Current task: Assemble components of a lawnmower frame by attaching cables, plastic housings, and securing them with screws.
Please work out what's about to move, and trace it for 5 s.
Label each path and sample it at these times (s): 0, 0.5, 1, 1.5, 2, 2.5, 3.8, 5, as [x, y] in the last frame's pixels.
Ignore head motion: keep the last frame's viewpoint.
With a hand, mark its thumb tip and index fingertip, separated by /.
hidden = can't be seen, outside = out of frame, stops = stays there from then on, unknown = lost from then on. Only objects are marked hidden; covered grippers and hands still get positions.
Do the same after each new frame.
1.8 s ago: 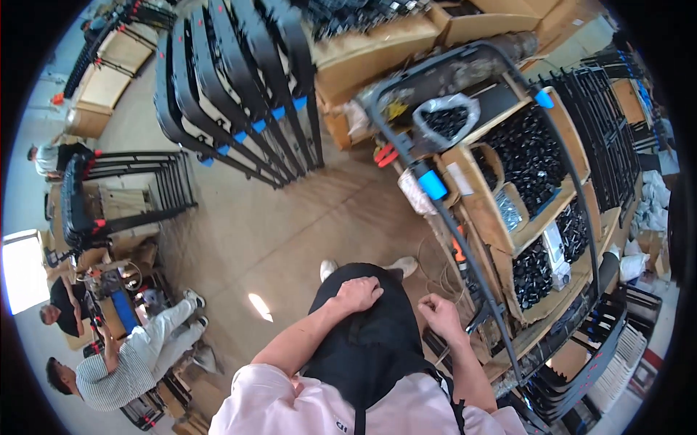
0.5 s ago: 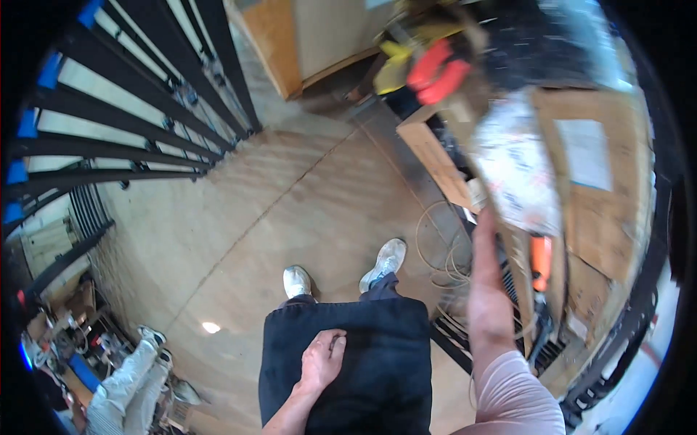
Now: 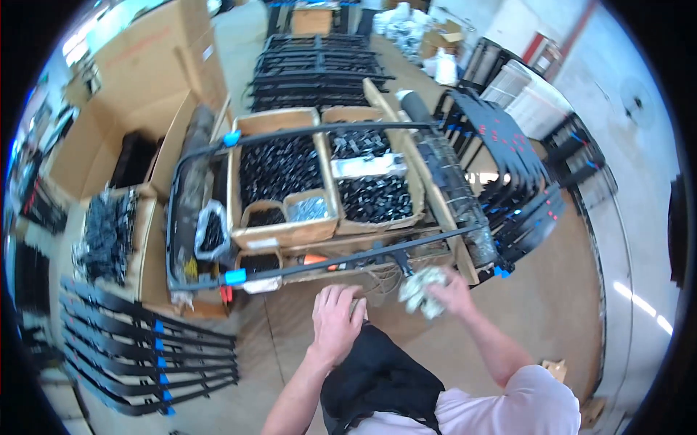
crumpled white rag: [420, 291] [462, 203] [442, 168] [429, 132] [428, 132] [469, 221] [432, 135] [359, 348]
left hand: [363, 303]/[357, 291] [394, 264]/[373, 264] [394, 268]/[374, 268] [397, 271]/[376, 270] [396, 269]/[375, 270] [396, 264]/[375, 266] [403, 260]/[384, 262] [349, 338]/[357, 332]
right hand: [427, 290]/[428, 275] [464, 208]/[469, 200] [451, 176]/[450, 168] [433, 138]/[437, 135] [433, 138]/[437, 135] [477, 231]/[481, 224] [441, 132]/[441, 131] [359, 348]/[340, 338]

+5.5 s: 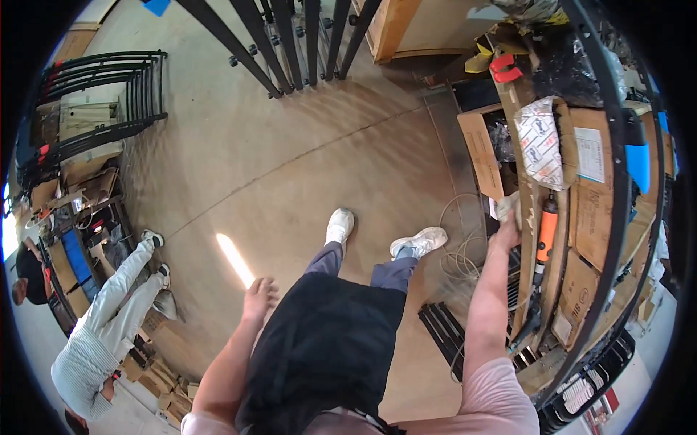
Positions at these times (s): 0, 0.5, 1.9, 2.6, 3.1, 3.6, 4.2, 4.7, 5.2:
black threaded knob: hidden hidden hidden [592, 302] [629, 323] [623, 328] [622, 336] stops
black threaded knob: hidden hidden [602, 377] [554, 425] [555, 424] [554, 427] [557, 427] [557, 421] [547, 420]
left hand: [273, 279]/[279, 281] [288, 266]/[289, 266] [562, 279]/[559, 278] [590, 310]/[592, 298] [626, 329]/[629, 324] [623, 328]/[624, 329] [621, 336]/[622, 337] [623, 329]/[621, 333] [622, 337]/[622, 336]
right hand: [518, 211]/[527, 214] [458, 241]/[460, 245] [574, 363]/[576, 359] [526, 413]/[531, 410] [534, 406]/[529, 409] [528, 412]/[526, 415] [533, 410]/[529, 415] [534, 408]/[519, 420] [515, 417]/[513, 417]

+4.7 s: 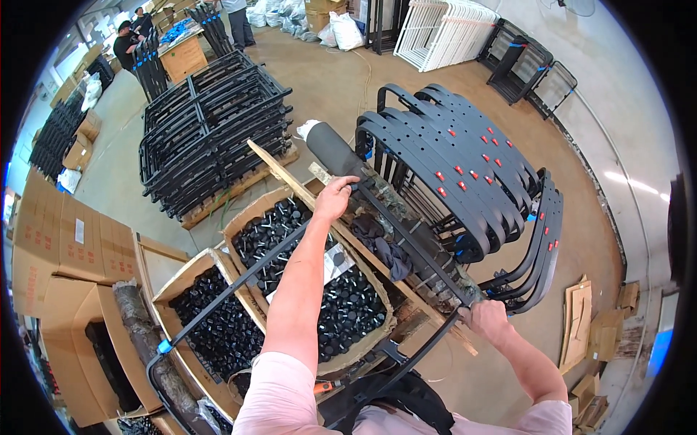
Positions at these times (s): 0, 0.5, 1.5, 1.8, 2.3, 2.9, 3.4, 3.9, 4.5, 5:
left hand: [349, 188]/[355, 180] [356, 187]/[356, 179] [352, 187]/[351, 172] [346, 184]/[330, 163] [337, 183]/[315, 170] [326, 363]/[324, 359] [319, 416]/[316, 414] [316, 410]/[315, 411] stops
right hand: [460, 316]/[478, 318] [474, 325]/[479, 317] [463, 313]/[475, 305] [464, 310]/[479, 313] [462, 309]/[477, 312] [361, 192]/[359, 187] [362, 175]/[367, 170] [357, 184]/[366, 166] [346, 170]/[362, 166] [352, 177]/[362, 162]

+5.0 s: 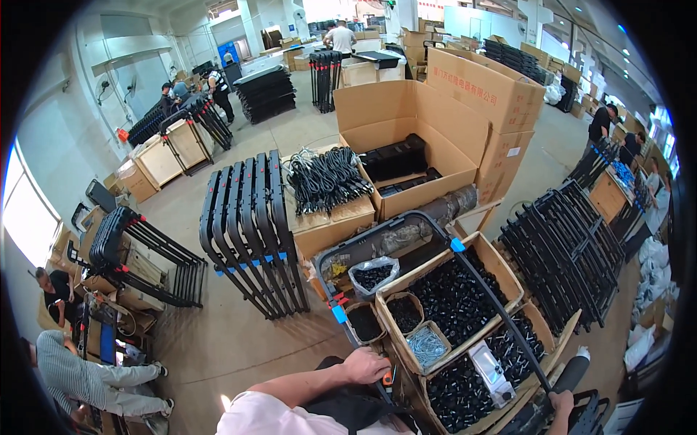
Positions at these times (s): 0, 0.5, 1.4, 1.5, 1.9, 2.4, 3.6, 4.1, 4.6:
black round knob: [505, 396] [505, 396] [505, 396] [505, 396] [505, 396] [505, 396] [505, 396] [505, 396] [502, 376]
left hand: [385, 372]/[385, 369] [385, 372]/[383, 370] [491, 347]/[491, 344] [491, 348]/[492, 344] [489, 352]/[492, 347] [499, 365]/[501, 359] [407, 406]/[417, 402] [385, 403]/[401, 404] [378, 412]/[394, 415]
right hand: [554, 396]/[562, 400] [553, 393]/[554, 405] [551, 401]/[556, 406] [552, 399]/[556, 405] [554, 394]/[551, 406] [507, 369]/[513, 369] outside outside [500, 379]/[506, 368]

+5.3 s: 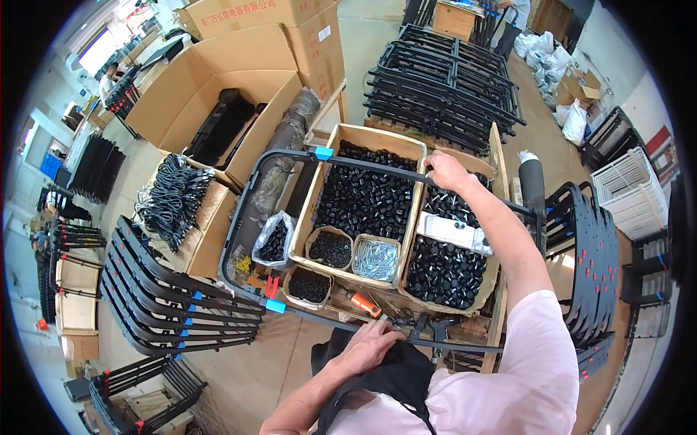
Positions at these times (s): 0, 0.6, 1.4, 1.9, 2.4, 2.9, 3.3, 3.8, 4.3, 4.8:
left hand: [390, 344]/[401, 334] [401, 346]/[403, 331] [399, 343]/[403, 327] [399, 342]/[406, 333] [397, 343]/[402, 326] [399, 348]/[405, 325] [398, 347]/[402, 332] [402, 349]/[406, 320] [399, 347]/[410, 327] [401, 348]/[402, 329]
right hand: [430, 174]/[426, 167] [421, 165]/[430, 163] [420, 163]/[426, 158] [422, 163]/[437, 163] [422, 163]/[439, 163] [436, 180]/[442, 168] [445, 171]/[447, 168] [443, 167]/[445, 165] [442, 169]/[444, 166] [446, 172]/[448, 171]

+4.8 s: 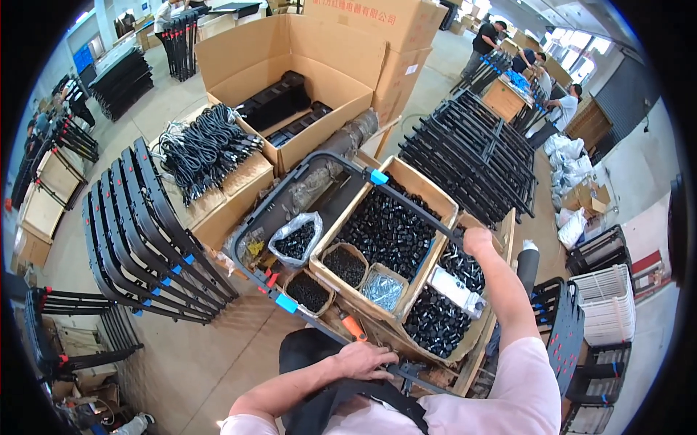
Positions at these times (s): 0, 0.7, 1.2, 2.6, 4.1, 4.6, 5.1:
coiled black cable: hidden hidden hidden [186, 96] [303, 93] [333, 268] [328, 290]
left hand: [391, 378]/[396, 361] [397, 380]/[397, 359] [291, 237]/[283, 219] [194, 103]/[194, 100] [282, 150]/[281, 133] [324, 289]/[321, 286] [317, 308]/[308, 300]
right hand: [469, 239]/[470, 238] [452, 231]/[460, 224] [397, 361]/[400, 355] [410, 357]/[417, 362] [412, 372]/[417, 374] stops

